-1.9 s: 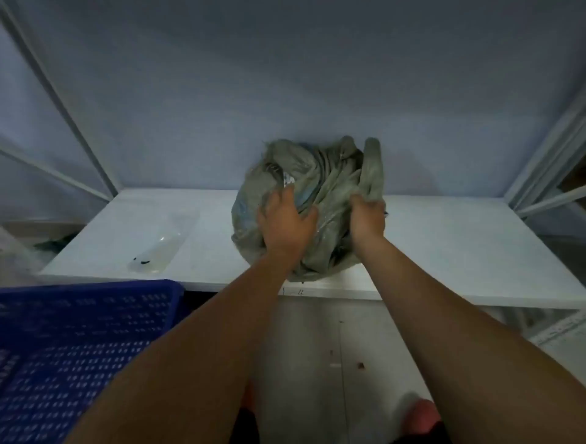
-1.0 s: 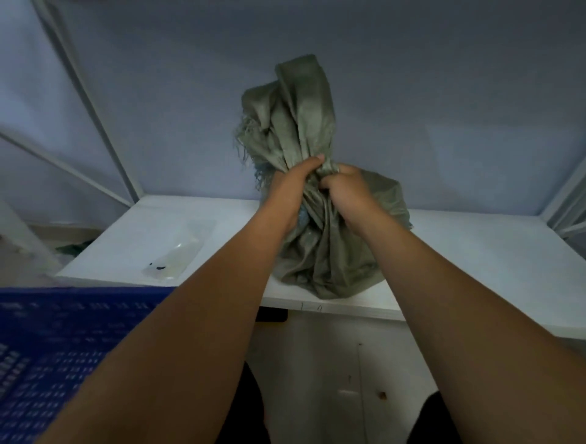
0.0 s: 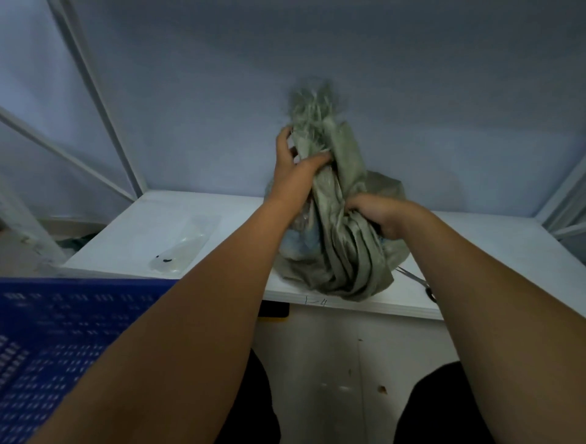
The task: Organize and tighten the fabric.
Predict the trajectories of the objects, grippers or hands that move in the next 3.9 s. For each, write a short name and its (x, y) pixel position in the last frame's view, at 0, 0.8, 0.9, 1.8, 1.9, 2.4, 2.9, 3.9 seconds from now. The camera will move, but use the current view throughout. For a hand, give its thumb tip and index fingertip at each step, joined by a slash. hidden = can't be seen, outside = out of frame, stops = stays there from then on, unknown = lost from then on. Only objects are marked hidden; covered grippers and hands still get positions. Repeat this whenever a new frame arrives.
green woven sack: (337, 211) (333, 207) (338, 208) (331, 226) (333, 232) stops
left hand: (331, 156)/(303, 129) (326, 134)/(304, 142) (322, 137)/(298, 136) (205, 261)/(189, 255) (213, 252)/(214, 241) (233, 272)/(229, 271) (236, 272)/(233, 272) (239, 271)/(233, 272)
right hand: (342, 210)/(333, 220) (338, 174)/(329, 179) (350, 171)/(339, 175) (347, 205)/(342, 209) (346, 212)/(342, 217) (334, 220)/(333, 224) (334, 221)/(338, 223) (331, 221)/(330, 224)

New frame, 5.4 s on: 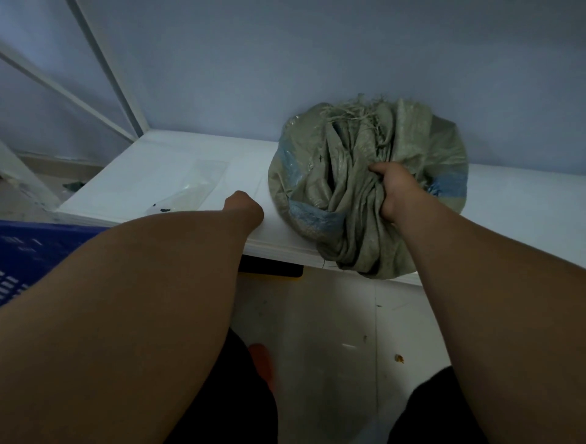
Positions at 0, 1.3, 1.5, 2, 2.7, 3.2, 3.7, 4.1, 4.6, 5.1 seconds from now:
green woven sack: (364, 186) (366, 183) (372, 174) (403, 152) (423, 144) (403, 153) (388, 161) (389, 160) (389, 162) (385, 164)
white zip tie: (258, 188) (244, 151) (262, 114) (306, 117) (360, 110) (355, 108) (350, 106) (347, 105) (345, 117) hidden
left hand: (246, 214)/(247, 214) (240, 161)/(245, 174) (252, 137)/(259, 154) (310, 119)/(305, 140) (372, 114)/(371, 132) (402, 125)/(411, 141) (382, 124)/(386, 140) (349, 122)/(355, 128) (352, 131)/(360, 132) (345, 136)/(340, 150)
right hand: (365, 172)/(359, 176) (376, 161)/(364, 166) (384, 149)/(384, 151) (438, 95)/(435, 95) (468, 90)/(445, 83) (416, 116)/(390, 118) (396, 116)/(387, 122) (411, 85)/(407, 109) (409, 108)/(412, 115) (404, 109)/(408, 117)

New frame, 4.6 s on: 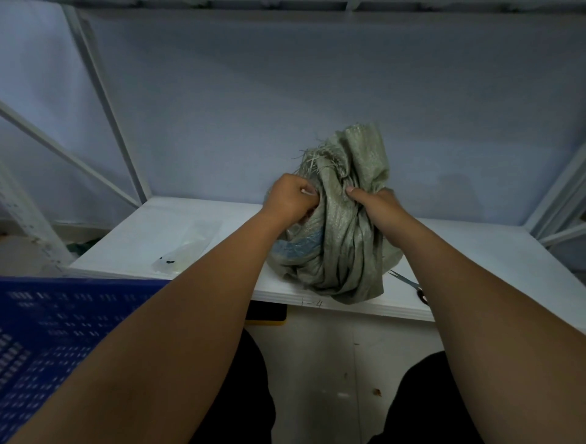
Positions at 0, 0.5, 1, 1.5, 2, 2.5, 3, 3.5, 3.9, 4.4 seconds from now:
left hand: (313, 200)/(318, 201) (309, 204)/(306, 212) (312, 200)/(311, 205) (314, 202)/(316, 204) (316, 209)/(323, 204) (310, 201)/(313, 201) (310, 210)/(302, 217) (311, 215)/(301, 217) (310, 211)/(300, 217) (322, 202)/(314, 223)
right hand: (345, 187)/(351, 190) (342, 188)/(349, 190) (343, 189)/(352, 193) (342, 192)/(350, 193) (343, 196)/(350, 198) (341, 197)/(350, 198) (338, 207)/(344, 208) (333, 207)/(338, 206) (335, 208)/(340, 208) (353, 193)/(355, 209)

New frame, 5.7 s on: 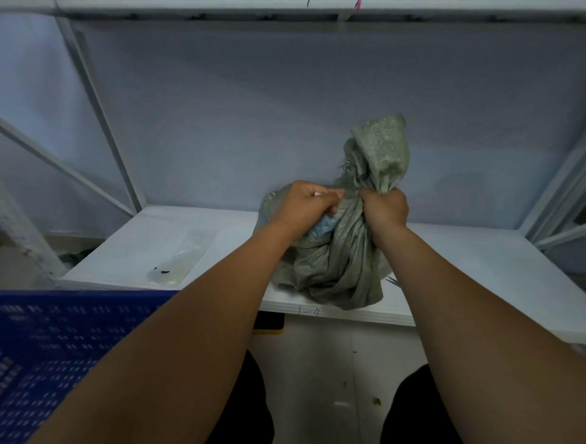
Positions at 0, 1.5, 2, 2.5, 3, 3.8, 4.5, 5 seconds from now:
green woven sack: (343, 229) (334, 225) (333, 232) (332, 228) (325, 238) (319, 236) (328, 227) (327, 222)
white zip tie: (322, 193) (358, 187) (366, 198) (355, 179) (337, 206) (323, 175) (324, 165) (295, 160)
left hand: (336, 200)/(335, 213) (349, 195)/(355, 188) (358, 211)/(360, 206) (352, 197)/(355, 194) (337, 220)/(333, 221) (322, 186)/(321, 184) (329, 177)/(333, 179) (313, 175)/(315, 177)
right hand: (365, 190)/(367, 188) (358, 161)/(331, 187) (353, 164)/(332, 197) (352, 168)/(324, 194) (321, 192)/(310, 207) (334, 198)/(321, 199) (341, 170)/(315, 182) (323, 181)/(323, 182)

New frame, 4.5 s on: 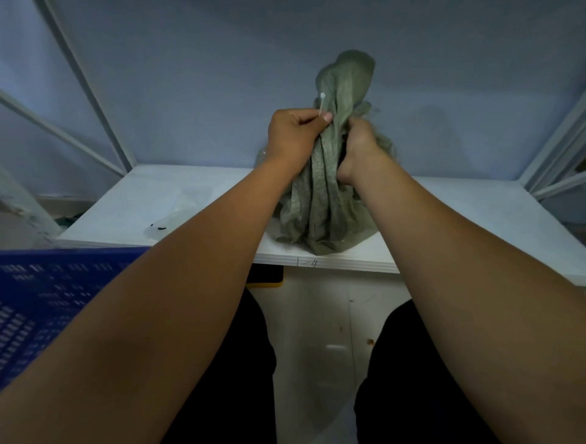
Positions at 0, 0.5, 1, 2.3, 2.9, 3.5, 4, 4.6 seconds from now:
green woven sack: (325, 174) (325, 168) (326, 166) (339, 157) (341, 178) (342, 229) (359, 245) (363, 254)
white zip tie: (321, 104) (290, 101) (272, 108) (338, 59) (334, 89) (324, 61) outside outside
left hand: (327, 119)/(330, 120) (309, 117)/(311, 120) (297, 119)/(298, 122) (355, 84)/(359, 85) (347, 109)/(352, 109) (346, 90)/(358, 86) (377, 22)/(388, 16) (390, 10)/(396, 8)
right hand: (339, 110)/(311, 124) (320, 123)/(320, 126) (334, 121)/(345, 108) (371, 76)/(375, 64) (356, 103)/(359, 98) (369, 84)/(379, 63) (418, 10)/(425, 1) (430, 2)/outside

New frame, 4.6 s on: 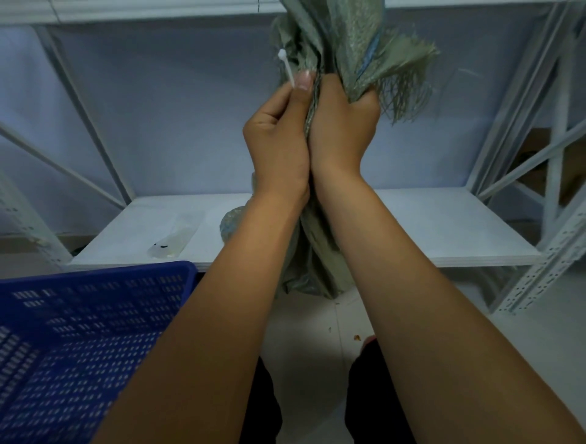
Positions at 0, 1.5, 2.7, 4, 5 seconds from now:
green woven sack: (313, 224) (321, 238) (322, 298) (318, 311) (314, 320)
white zip tie: (288, 71) outside (304, 188) (321, 233) (304, 236)
left hand: (304, 89)/(311, 85) (303, 17)/(314, 13) (314, 196)/(319, 197) (334, 227)/(326, 215) (287, 237)/(292, 246)
right hand: (326, 83)/(331, 75) (333, 11)/outside (313, 196)/(313, 202) (322, 192)/(306, 215) (325, 241)/(326, 246)

